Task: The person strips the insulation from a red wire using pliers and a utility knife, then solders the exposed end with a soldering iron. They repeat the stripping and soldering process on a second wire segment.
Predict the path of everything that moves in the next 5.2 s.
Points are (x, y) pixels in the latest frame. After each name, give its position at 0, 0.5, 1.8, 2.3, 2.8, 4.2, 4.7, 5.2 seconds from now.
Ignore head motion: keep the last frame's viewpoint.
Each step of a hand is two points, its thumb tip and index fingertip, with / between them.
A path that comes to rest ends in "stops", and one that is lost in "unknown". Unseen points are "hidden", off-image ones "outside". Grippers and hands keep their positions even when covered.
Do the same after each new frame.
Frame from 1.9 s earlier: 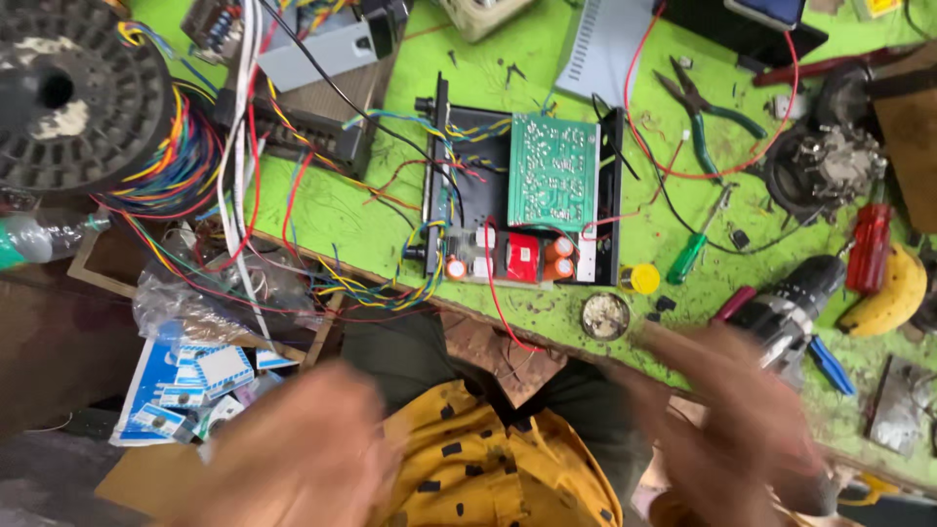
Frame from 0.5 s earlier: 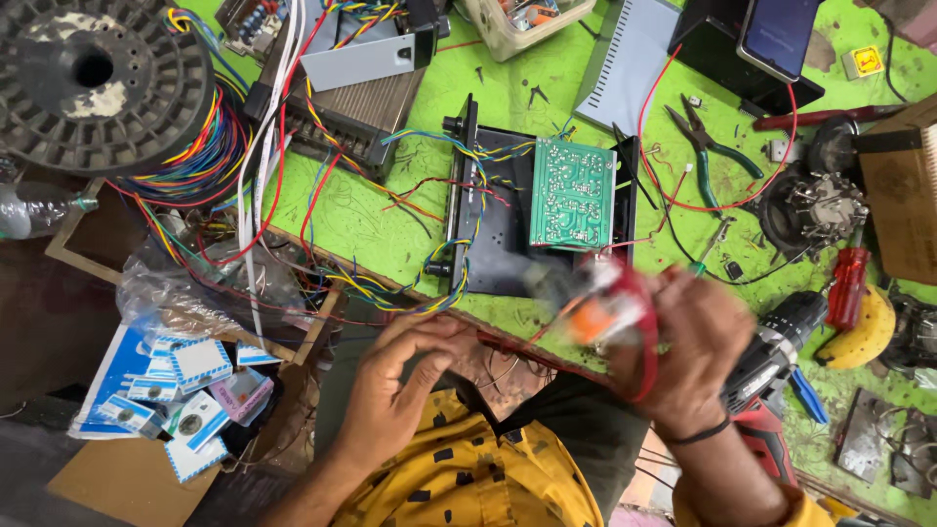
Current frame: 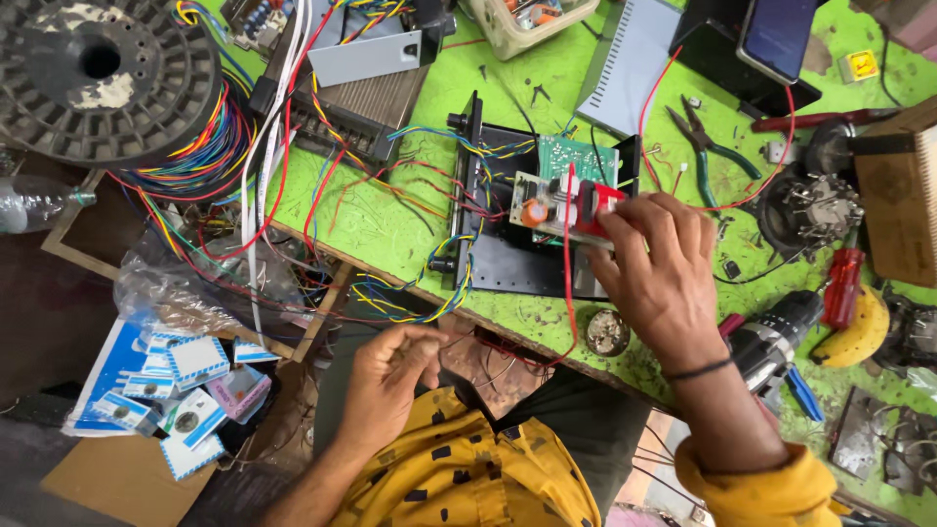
twisted yellow and blue wires: (413, 303) (413, 303) (414, 300) (402, 314) (412, 334) (433, 332) stops
left hand: (432, 345)/(444, 345) (448, 343)/(460, 340) (448, 259)/(462, 247) (425, 238)/(449, 236) (466, 244)/(462, 203) (446, 269)/(437, 203) (451, 264)/(440, 202) (454, 262)/(442, 204)
right hand: (593, 251)/(603, 218) (488, 345)/(480, 304) (490, 329)/(492, 289) (491, 335)/(481, 290) (492, 322)/(479, 288) (662, 333)/(665, 320) (556, 360)/(554, 337) (476, 250)/(469, 224)

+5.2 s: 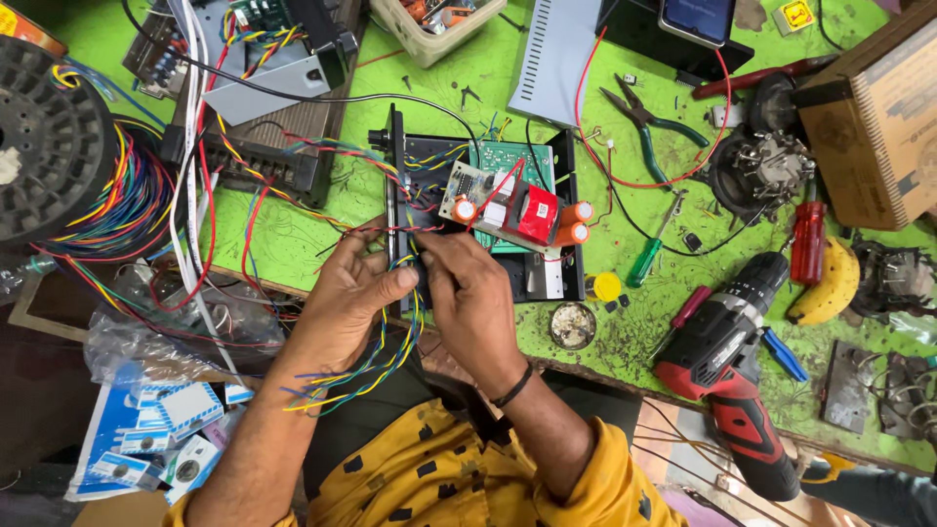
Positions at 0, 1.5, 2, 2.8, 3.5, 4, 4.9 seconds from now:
twisted yellow and blue wires: (369, 363) (381, 378) stops
left hand: (412, 275)/(397, 216) (413, 256)/(404, 220) (411, 257)/(403, 223) (416, 254)/(413, 232) stops
right hand: (432, 260)/(421, 234) (652, 319)/(654, 306) (618, 337)/(605, 325) (431, 275)/(427, 260) (424, 277)/(426, 258) (430, 284)/(425, 268) (430, 271)/(428, 255)

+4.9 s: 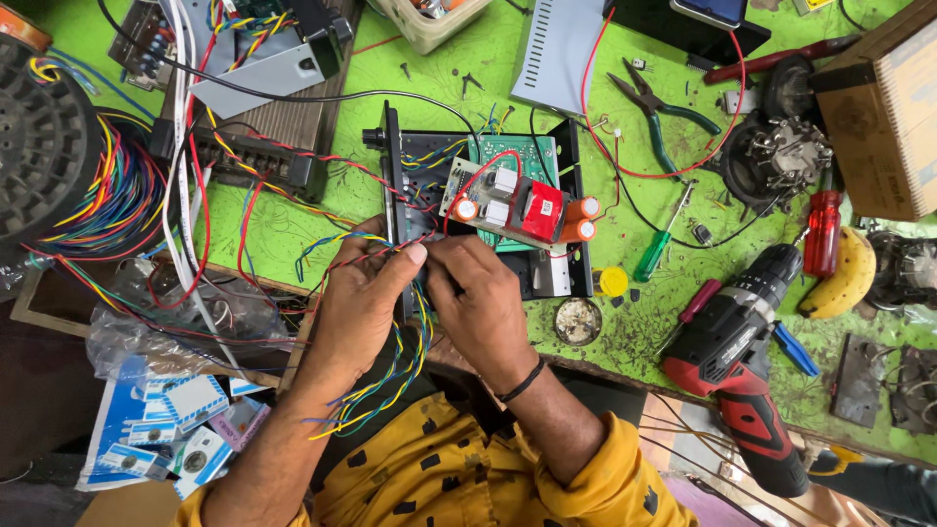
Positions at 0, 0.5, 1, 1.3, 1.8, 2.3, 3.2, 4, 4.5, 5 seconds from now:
right hand: (433, 264)/(430, 248) (428, 276)/(428, 266) (430, 273)/(429, 261) (425, 274)/(426, 260) (425, 272)/(423, 245) (427, 275)/(428, 250) (428, 265)/(423, 251) (641, 307)/(641, 291) (651, 289)/(661, 288) (440, 269)/(440, 253)

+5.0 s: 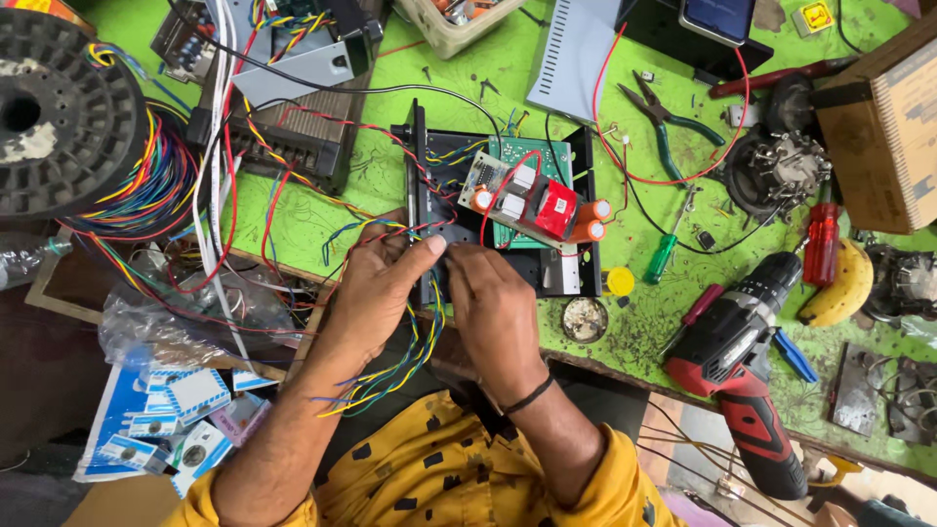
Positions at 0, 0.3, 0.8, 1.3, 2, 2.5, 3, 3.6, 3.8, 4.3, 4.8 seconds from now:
black metal amplifier chassis: (505, 211) (505, 212) (505, 212) (502, 213) (502, 211) (504, 212) (502, 210) (500, 214) (500, 213) (482, 211) (487, 209)
left hand: (435, 244)/(433, 219) (436, 248)/(436, 221) (435, 248)/(434, 218) (435, 248)/(435, 220) (434, 249)/(434, 215) (434, 249)/(432, 217) (431, 245)/(432, 215) (426, 249)/(426, 220) (425, 249)/(424, 217) (403, 241)/(398, 205) (408, 238)/(411, 211)
right hand: (453, 265)/(454, 250) (445, 259)/(452, 249) (448, 261)/(449, 245) (448, 261)/(447, 248) (442, 260)/(442, 246) (446, 262)/(446, 255) (443, 269)/(441, 246) (633, 314)/(647, 310) (616, 306)/(628, 298) (699, 307)/(703, 291) (473, 329)/(473, 307)

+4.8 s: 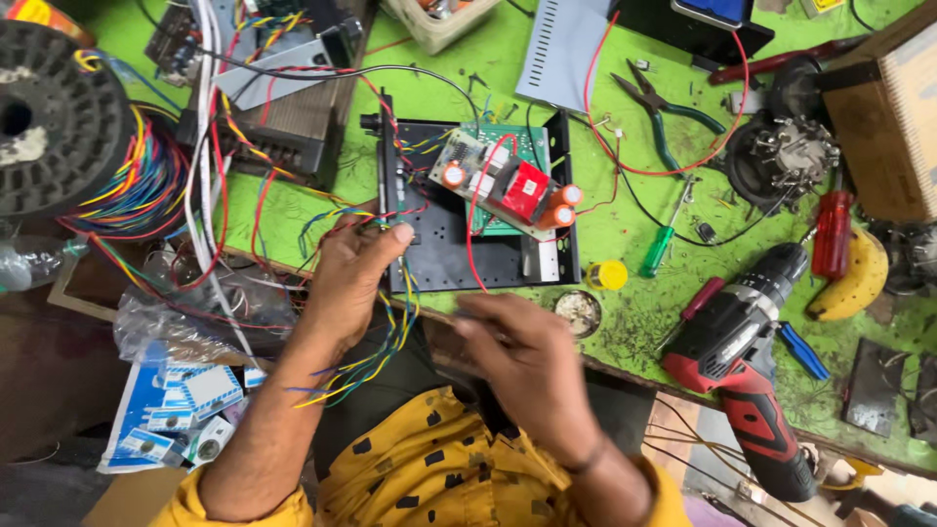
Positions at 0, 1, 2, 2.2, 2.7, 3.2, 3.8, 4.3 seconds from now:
twisted yellow and blue wires: (369, 354) (356, 352) (356, 354) (353, 281) stops
small yellow-lidded jar: (608, 275) (608, 275) (608, 275) (608, 275) (608, 275) (608, 275) (619, 251) (615, 228)
left hand: (403, 234)/(408, 208) (421, 234)/(423, 209) (410, 226)/(376, 210) (398, 236)/(379, 215) (375, 278)/(365, 248) (341, 371)/(338, 330) (457, 321)/(448, 287) (441, 303)/(431, 277)
right hand: (467, 325)/(468, 303) (436, 249)/(430, 236) (428, 241)/(434, 231) (431, 239)/(435, 223) (429, 250)/(436, 216) (563, 362)/(571, 336) (580, 301)/(598, 269) (570, 295)/(578, 261)

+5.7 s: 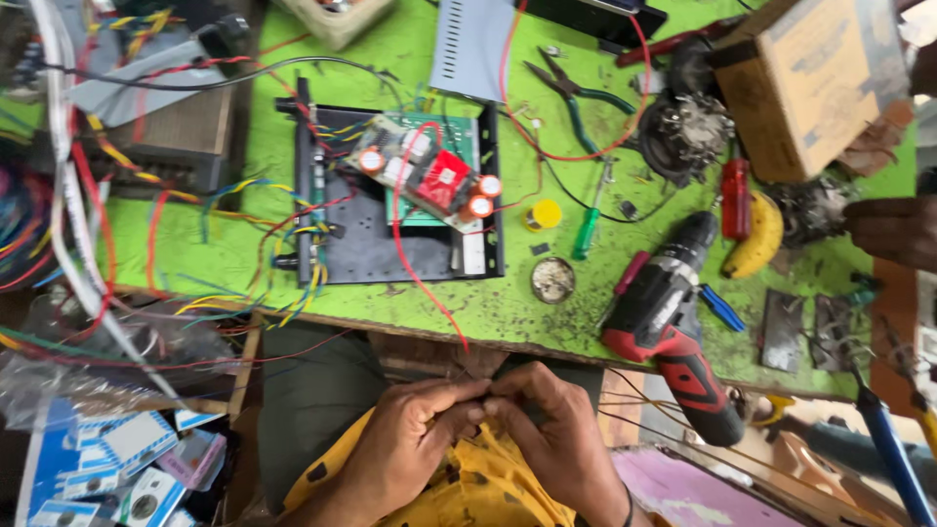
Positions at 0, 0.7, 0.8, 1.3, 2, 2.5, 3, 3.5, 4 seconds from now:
blue-handled wire cutter: (722, 307) (714, 306) (715, 305) (721, 294) (513, 405) (498, 408) (491, 413) (486, 423) (477, 426)
small black plastic piece: (486, 395) (448, 365) (458, 361) (470, 342) (483, 361) (481, 364) (474, 380) hidden hidden
left hand: (481, 413)/(487, 383) (434, 377)/(447, 357) (442, 370)/(453, 355) (456, 353)/(469, 336) (470, 374)/(492, 347) (466, 381)/(485, 355) (463, 393)/(489, 370) (451, 401)/(487, 386) (443, 408)/(481, 391)
right hand: (490, 409)/(495, 396) (698, 310)/(715, 300) (699, 309)/(717, 300) (706, 306)/(732, 286) (505, 431)/(505, 379) (487, 434)/(490, 380) (483, 432)/(481, 391) (473, 435)/(469, 402) (465, 441)/(464, 422)

